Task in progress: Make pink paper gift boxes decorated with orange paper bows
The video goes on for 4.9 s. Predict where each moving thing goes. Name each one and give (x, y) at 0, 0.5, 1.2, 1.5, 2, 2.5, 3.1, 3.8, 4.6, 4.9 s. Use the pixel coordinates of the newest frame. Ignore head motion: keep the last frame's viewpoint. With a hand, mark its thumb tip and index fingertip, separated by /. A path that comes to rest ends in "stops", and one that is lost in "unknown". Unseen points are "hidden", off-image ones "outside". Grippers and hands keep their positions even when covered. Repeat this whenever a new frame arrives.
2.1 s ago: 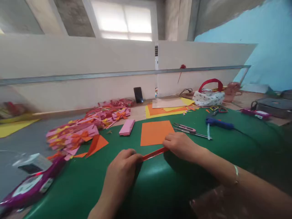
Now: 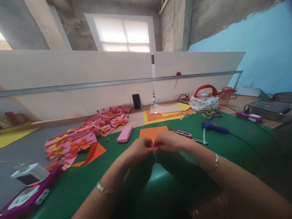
folded orange paper strip: (154, 148) (148, 138) (150, 138) (147, 141) (126, 122) (121, 127) (122, 127) (120, 127) stops
small thread snips: (182, 133) (182, 133) (182, 133) (178, 132) (171, 130) (168, 118) (137, 128) stops
left hand: (157, 151)/(153, 154) (145, 144)/(142, 148) (138, 154)/(140, 150) (143, 134)/(147, 139) (135, 133)/(136, 130) (134, 131)/(133, 129) (137, 131)/(135, 130) (140, 131)/(137, 130) stops
right hand: (155, 150)/(155, 150) (154, 136)/(156, 136) (157, 119)/(160, 123) (155, 120)/(158, 125) (175, 135)/(173, 128) (174, 123)/(173, 122) (143, 132)/(141, 137) (144, 134)/(140, 136) (144, 134)/(143, 139) (144, 134)/(143, 139)

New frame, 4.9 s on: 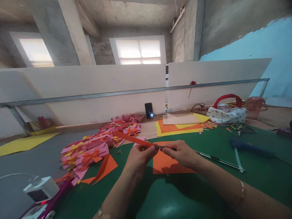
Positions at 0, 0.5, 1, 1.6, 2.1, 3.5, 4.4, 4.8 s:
folded orange paper strip: (135, 141) (135, 141) (137, 141) (139, 140) (138, 141) (140, 141) stops

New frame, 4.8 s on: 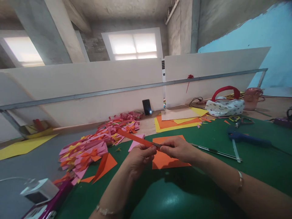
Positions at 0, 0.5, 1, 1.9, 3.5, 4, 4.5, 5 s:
folded orange paper strip: (138, 140) (139, 139) (139, 141) (139, 140) (152, 144) (163, 154) (155, 147) (155, 147)
small thread snips: (158, 145) (157, 146) (157, 146) (157, 146) (166, 138) (156, 144) stops
left hand: (159, 148)/(157, 148) (160, 150)/(158, 147) (160, 149)/(159, 148) (161, 150)/(160, 147) (143, 139)/(141, 137) (154, 142)/(154, 143) stops
right hand: (159, 148)/(161, 155) (160, 150)/(159, 155) (159, 150)/(159, 155) (160, 150)/(157, 155) (162, 141)/(164, 146) (157, 145)/(155, 152) (159, 145)/(161, 155) (159, 146)/(159, 152)

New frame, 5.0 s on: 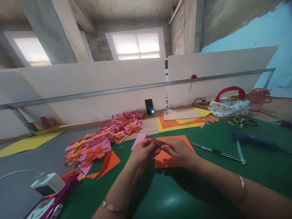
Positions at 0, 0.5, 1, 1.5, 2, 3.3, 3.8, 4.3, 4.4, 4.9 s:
folded orange paper strip: (158, 146) (158, 146) (158, 147) (158, 147) (158, 147) (161, 148) (159, 162) (164, 149) (165, 147) (167, 148)
small thread snips: (160, 143) (160, 143) (159, 143) (159, 143) (160, 143) (176, 135) (209, 145) stops
blue hot glue gun: (254, 140) (254, 140) (254, 140) (254, 140) (254, 140) (254, 140) (244, 138) (229, 149) (215, 155) (199, 154)
left hand: (159, 142)/(158, 142) (159, 142)/(156, 142) (158, 142)/(157, 142) (159, 143)/(158, 143) (160, 144)/(158, 144) (156, 143)/(155, 142) (169, 152)/(170, 152) (168, 147)/(169, 152) (169, 147)/(170, 153) (171, 152)/(170, 158)
right hand: (162, 145)/(162, 151) (162, 145)/(162, 152) (162, 144)/(163, 153) (161, 144)/(165, 154) (162, 145)/(164, 154) (170, 140)/(176, 144) (257, 144)/(249, 145) (226, 162)/(219, 155) (217, 167)/(210, 161) (203, 169)/(199, 168)

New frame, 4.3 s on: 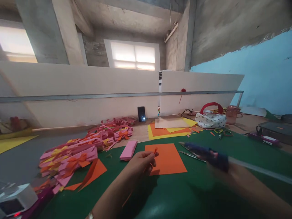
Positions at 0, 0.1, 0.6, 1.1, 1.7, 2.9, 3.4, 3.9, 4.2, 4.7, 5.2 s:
folded orange paper strip: (153, 157) (155, 154) (157, 156) (157, 157) (155, 157) (160, 165) (163, 168) (144, 164) (142, 165) (158, 147) (161, 186)
blue hot glue gun: (208, 156) (197, 161) (184, 160) (183, 160) (189, 156) (222, 150) stops
left hand: (158, 154)/(159, 159) (158, 155)/(159, 160) (160, 159)/(159, 165) (161, 159)/(159, 166) (160, 157)/(158, 159) (162, 165)/(161, 164) (163, 167)/(165, 166) (151, 150)/(156, 151) (150, 151)/(149, 147) (159, 158)/(157, 158) (160, 152)/(157, 158)
right hand: (206, 167)/(201, 162) (199, 172)/(194, 167) (187, 175)/(184, 174) (185, 173)/(180, 169) (190, 164)/(187, 162) (165, 163)/(164, 166) (170, 161)/(162, 156) (188, 136)/(191, 139) (173, 146)/(179, 155) (160, 132)/(163, 134) (156, 161)/(159, 156)

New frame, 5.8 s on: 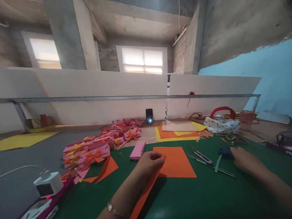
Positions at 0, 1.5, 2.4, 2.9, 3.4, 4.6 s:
folded orange paper strip: (149, 187) (160, 165) (163, 163) (153, 180) (149, 183) (165, 162)
blue hot glue gun: (226, 152) (186, 164) (187, 165) (195, 160) hidden (187, 167)
left hand: (167, 159)/(165, 159) (164, 163)/(167, 161) (166, 162)/(167, 162) (168, 160)/(166, 161) (166, 157)/(161, 154) (166, 163)/(167, 164)
right hand: (237, 159)/(234, 160) (185, 173)/(183, 172) (185, 174)/(185, 174) (195, 166)/(197, 168) unknown

